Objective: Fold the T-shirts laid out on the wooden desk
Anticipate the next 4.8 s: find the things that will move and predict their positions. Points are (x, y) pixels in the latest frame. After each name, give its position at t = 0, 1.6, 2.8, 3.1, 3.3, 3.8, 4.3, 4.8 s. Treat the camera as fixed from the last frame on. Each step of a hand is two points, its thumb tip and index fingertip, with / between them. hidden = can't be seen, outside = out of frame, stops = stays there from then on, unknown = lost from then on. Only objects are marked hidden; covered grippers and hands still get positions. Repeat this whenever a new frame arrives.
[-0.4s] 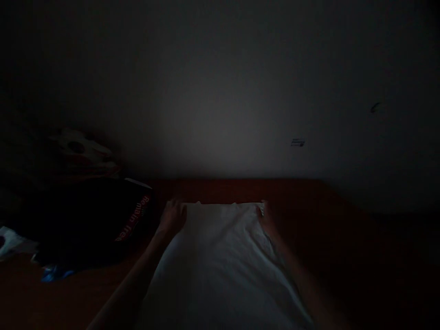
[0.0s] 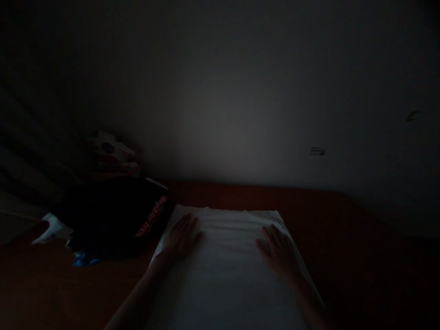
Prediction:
white T-shirt: (228, 270) (231, 272) (281, 258) (285, 257) (308, 263) (379, 269) (379, 267) (366, 261)
right hand: (259, 243)/(262, 229) (261, 293)/(253, 264) (253, 227)/(263, 216) (254, 235)/(264, 221) (274, 234)/(282, 221) (334, 239)/(339, 229) (330, 246)/(333, 237) (264, 228)/(265, 226)

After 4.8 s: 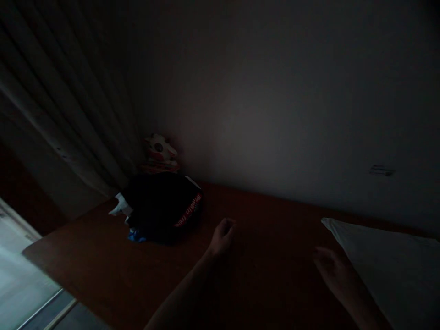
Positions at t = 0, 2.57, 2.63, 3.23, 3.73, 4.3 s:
black T-shirt with red print and white trim: (165, 204) (244, 244) (247, 247) (260, 251) (261, 254) (272, 258)
left hand: (236, 225)/(235, 225) (220, 222)/(224, 222) (223, 225)/(228, 224) (238, 232)/(238, 236) (239, 236)/(241, 233) (233, 229)/(231, 224)
right hand: (301, 249)/(302, 247) (313, 246)/(330, 245) (297, 248)/(298, 243) (266, 252)/(269, 252) (249, 267)/(262, 247) (298, 254)/(291, 252)

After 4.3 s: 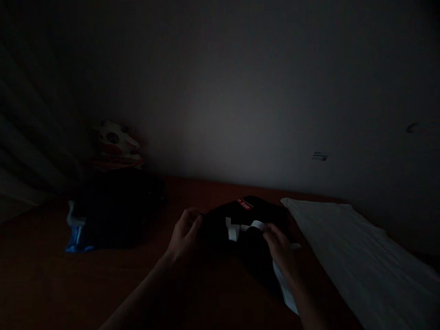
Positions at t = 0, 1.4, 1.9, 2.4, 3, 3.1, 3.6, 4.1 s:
black T-shirt with red print and white trim: (241, 240) (220, 262) (215, 268) (221, 283) (220, 281) (220, 280) (221, 268) (218, 276)
left hand: (201, 218)/(200, 213) (203, 212)/(213, 216) (202, 227)/(209, 227) (226, 256)/(236, 264) (221, 230)/(222, 227) (211, 219)/(210, 218) (163, 202)/(162, 207) (183, 214)/(181, 210)
right hand: (261, 231)/(257, 231) (234, 244)/(229, 255) (237, 247)/(239, 231) (238, 231)/(237, 226) (238, 234)/(237, 226) (245, 229)/(245, 222) (289, 236)/(298, 224) (271, 227)/(274, 230)

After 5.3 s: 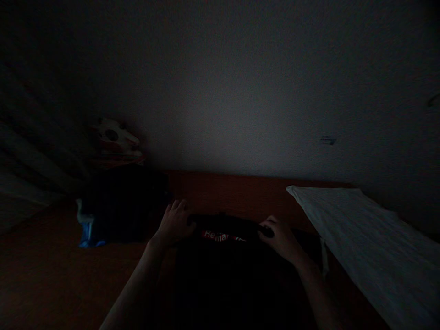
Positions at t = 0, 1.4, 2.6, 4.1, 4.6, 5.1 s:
black T-shirt with red print and white trim: (227, 275) (236, 280) (236, 236) (237, 215) (236, 232) (234, 251)
left hand: (191, 221)/(193, 215) (177, 225)/(183, 225) (193, 247)/(208, 233) (185, 211)/(189, 211) (163, 239)/(163, 233) (178, 264)/(177, 238)
right hand: (260, 230)/(258, 229) (286, 241)/(280, 240) (278, 240)/(277, 240) (296, 210)/(288, 213) (316, 241)/(313, 241) (284, 231)/(284, 220)

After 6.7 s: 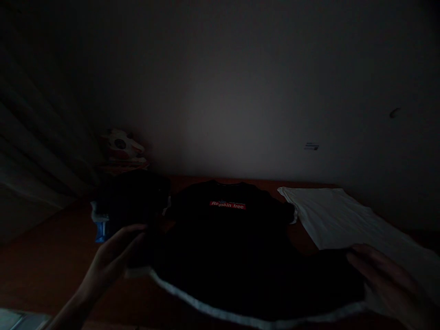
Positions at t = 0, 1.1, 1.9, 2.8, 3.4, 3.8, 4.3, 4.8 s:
left hand: (143, 239)/(146, 233) (176, 217)/(171, 216) (171, 204)/(167, 198) (197, 220)/(194, 219) (199, 227)/(197, 219) (198, 236)/(197, 221) (190, 223)/(196, 221) (196, 223)/(200, 219)

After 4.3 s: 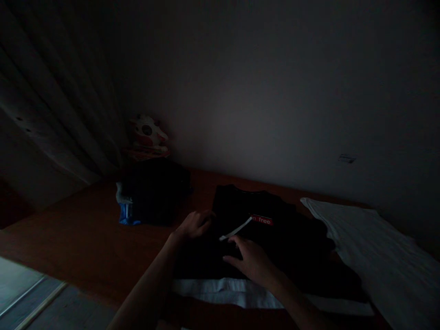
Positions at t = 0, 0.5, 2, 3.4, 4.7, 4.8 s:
black T-shirt with red print and white trim: (258, 247) (260, 253) (245, 239) stops
left hand: (211, 220)/(216, 219) (216, 221)/(220, 217) (215, 204)/(215, 201) (238, 217)/(232, 204) (252, 209)/(248, 209) (251, 212)/(248, 211)
right hand: (226, 259)/(228, 247) (224, 251)/(220, 243) (271, 231)/(277, 243) (319, 224)/(313, 220) (305, 250)/(292, 244) (305, 250)/(291, 243)

